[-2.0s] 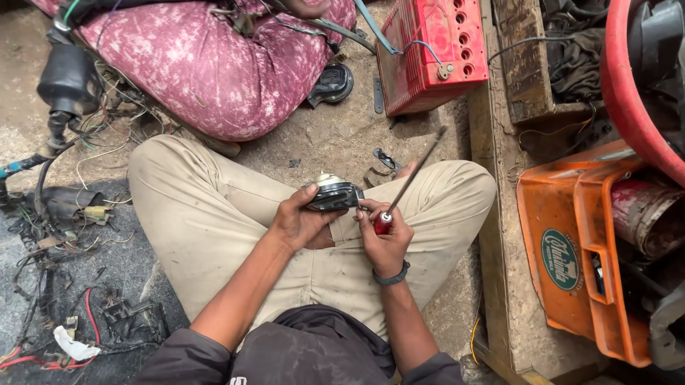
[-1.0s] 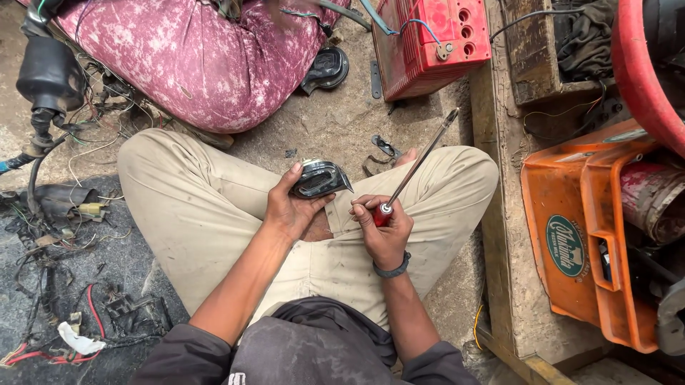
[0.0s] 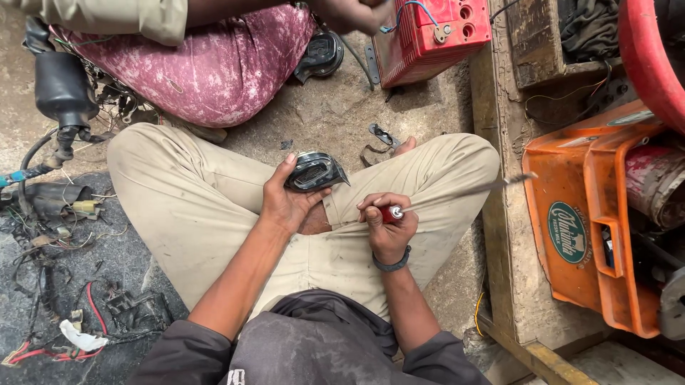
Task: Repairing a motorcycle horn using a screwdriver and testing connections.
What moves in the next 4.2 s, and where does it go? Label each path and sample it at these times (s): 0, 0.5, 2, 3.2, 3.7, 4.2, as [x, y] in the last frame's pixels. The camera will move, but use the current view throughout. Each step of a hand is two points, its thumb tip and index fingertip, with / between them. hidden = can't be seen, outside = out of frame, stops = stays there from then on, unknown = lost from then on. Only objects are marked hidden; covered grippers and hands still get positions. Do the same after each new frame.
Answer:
black and brass motorcycle horn: [315, 172] [314, 167] [283, 133] [261, 121] [265, 124] [265, 126]
long red-handled screwdriver: [439, 200] [388, 207] [339, 216] [346, 182] [351, 176] [351, 190]
left hand: [289, 156]/[311, 157] [288, 149]/[311, 150] [253, 124]/[279, 114] [232, 117]/[256, 104] [255, 119]/[258, 112] [243, 122]/[266, 111]
right hand: [370, 208]/[380, 202] [369, 208]/[373, 196] [354, 259]/[348, 223] [391, 213]/[359, 203] [375, 211]/[364, 187] [373, 226]/[369, 203]

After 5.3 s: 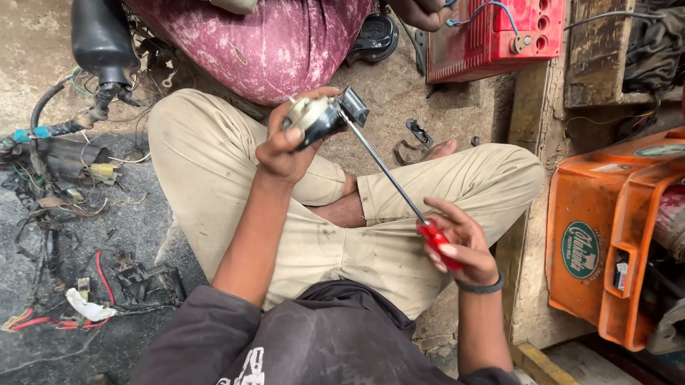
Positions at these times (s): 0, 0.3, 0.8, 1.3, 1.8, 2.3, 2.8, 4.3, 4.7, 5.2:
black and brass motorcycle horn: [321, 118] [335, 163] [326, 177] [303, 173] [274, 130] [276, 120] [284, 120] [282, 128] [284, 126] [289, 129]
long red-handled screwdriver: [402, 194] [417, 229] [406, 225] [390, 213] [360, 155] [373, 140] [385, 139] [380, 137] [382, 135] [390, 138]
left hand: [296, 132]/[330, 93] [324, 203]/[357, 127] [314, 227]/[346, 145] [286, 220]/[320, 138] [278, 172]/[261, 99] [269, 150]/[264, 86] [277, 143]/[269, 88] [284, 160]/[280, 98] [284, 158]/[278, 106] [290, 160]/[285, 103]
right hand: [440, 246]/[425, 202] [458, 257]/[431, 247] [416, 256]/[429, 237] [400, 223]/[395, 213] [373, 164]/[374, 162] [381, 147]/[382, 140] [384, 144]/[388, 136] [373, 141]/[379, 132] [372, 134]/[383, 133] [372, 132]/[381, 132]

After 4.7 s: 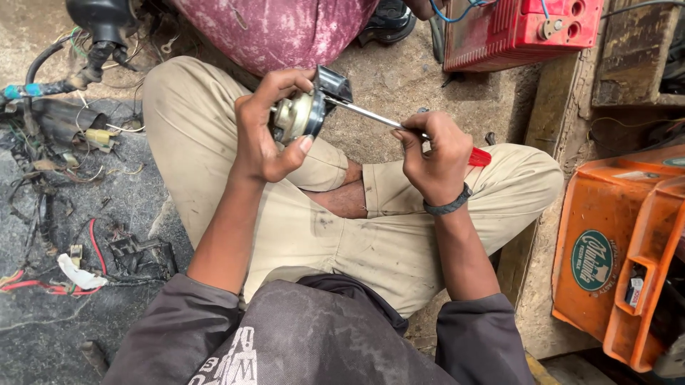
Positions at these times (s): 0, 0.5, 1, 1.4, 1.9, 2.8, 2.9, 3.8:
black and brass motorcycle horn: [308, 109] [312, 113] [321, 113] [324, 113] [323, 116] [326, 119] [328, 120] [331, 123]
long red-handled screwdriver: [408, 128] [416, 132] [421, 139] [426, 140] [425, 140] [431, 142] [433, 144] [435, 148]
left hand: [305, 143]/[303, 88] [310, 145]/[311, 86] [311, 145]/[317, 88] [312, 145]/[317, 90] [309, 147]/[318, 93] [315, 154]/[322, 96] [317, 153]/[324, 96] [321, 155]/[327, 99]

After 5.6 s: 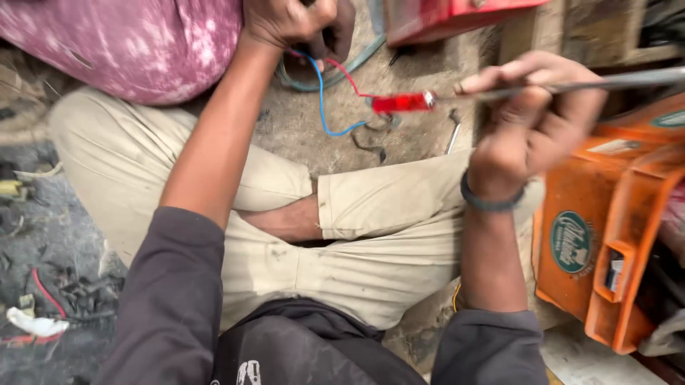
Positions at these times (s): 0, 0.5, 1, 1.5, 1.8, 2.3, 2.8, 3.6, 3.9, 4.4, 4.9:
black and brass motorcycle horn: hidden outside [309, 32] [348, 173] [350, 169] [348, 165] [342, 163] [325, 163] [308, 157] [354, 166] [439, 133]
long red-handled screwdriver: [514, 92] [435, 150] [409, 199] [377, 174] [389, 169] [377, 163] [374, 159] [398, 182] [383, 185] [383, 185] [456, 156]
right hand: [518, 91]/[523, 82] [444, 148]/[444, 135] [431, 184]/[429, 172] [384, 152]/[368, 145] [383, 153]/[374, 149] [363, 150]/[361, 150] [357, 150]/[356, 151] [382, 189]/[363, 163] [363, 200]/[362, 180] [376, 185]/[371, 135] [500, 137]/[456, 134]

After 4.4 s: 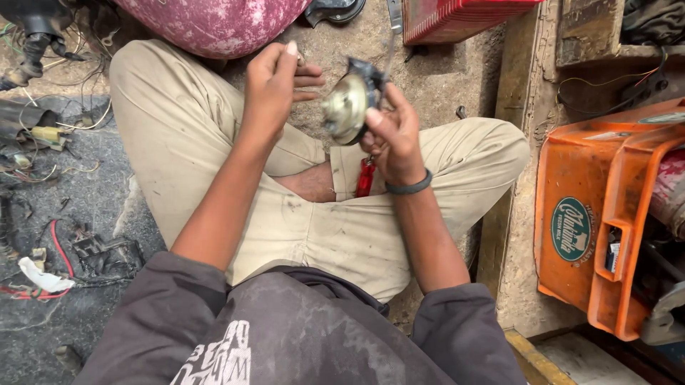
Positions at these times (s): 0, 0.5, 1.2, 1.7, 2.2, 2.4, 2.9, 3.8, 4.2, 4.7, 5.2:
black and brass motorcycle horn: [352, 104] [424, 79] [372, 81] [382, 82] [297, 74] [284, 67] [275, 71] [284, 85] [284, 90] [293, 86] [292, 92]
long red-handled screwdriver: [377, 123] [439, 100] [398, 99] [397, 106] [405, 168] [403, 234] [367, 207] [354, 183] [353, 187] [360, 177] [347, 181]
left hand: [293, 50]/[304, 62] [319, 81]/[324, 81] [332, 85]/[324, 74] [344, 106]/[347, 53] [262, 72]/[309, 51] [244, 70]/[288, 46] [236, 91]/[279, 45] [247, 90]/[296, 59] [237, 104]/[296, 66] [268, 107]/[307, 70] [259, 114]/[310, 75]
right hand: [372, 114]/[367, 81] [474, 79]/[438, 78] [404, 73]/[390, 77] [425, 75]/[385, 77] [403, 133]/[375, 112] [411, 202]/[386, 190] [350, 273]/[369, 218] [359, 246]/[363, 195] [390, 241]/[360, 207] [373, 228]/[379, 206] [355, 215]/[343, 216]

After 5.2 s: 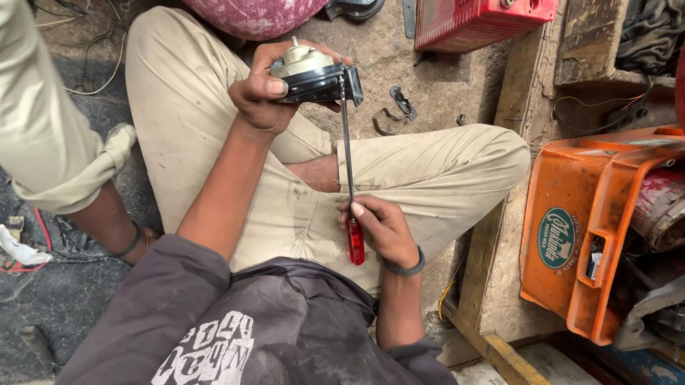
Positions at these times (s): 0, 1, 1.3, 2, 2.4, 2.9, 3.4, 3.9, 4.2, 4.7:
black and brass motorcycle horn: [311, 75] [331, 102] [331, 102] [334, 106] [335, 100] [334, 82] [330, 77] [330, 75] [332, 77] [331, 81]
long red-handled screwdriver: [350, 174] [343, 200] [342, 198] [343, 202] [344, 202] [372, 200] [375, 139] [373, 142] [376, 140] [368, 142]
left hand: [276, 94]/[331, 60] [299, 131]/[352, 89] [305, 131]/[353, 93] [305, 128]/[357, 98] [311, 118]/[352, 90] [321, 79]/[346, 73] [315, 46]/[343, 65] [327, 46]/[333, 73] [332, 47]/[335, 78] [312, 45]/[340, 65]
right hand: [356, 209]/[343, 209] [355, 177]/[338, 170] [343, 180]/[348, 179] [347, 181]/[345, 182] [336, 178]/[356, 185] [359, 141]/[372, 134] [355, 77]/[364, 71] [349, 78]/[359, 79] [349, 81]/[361, 77] [353, 86]/[363, 74]

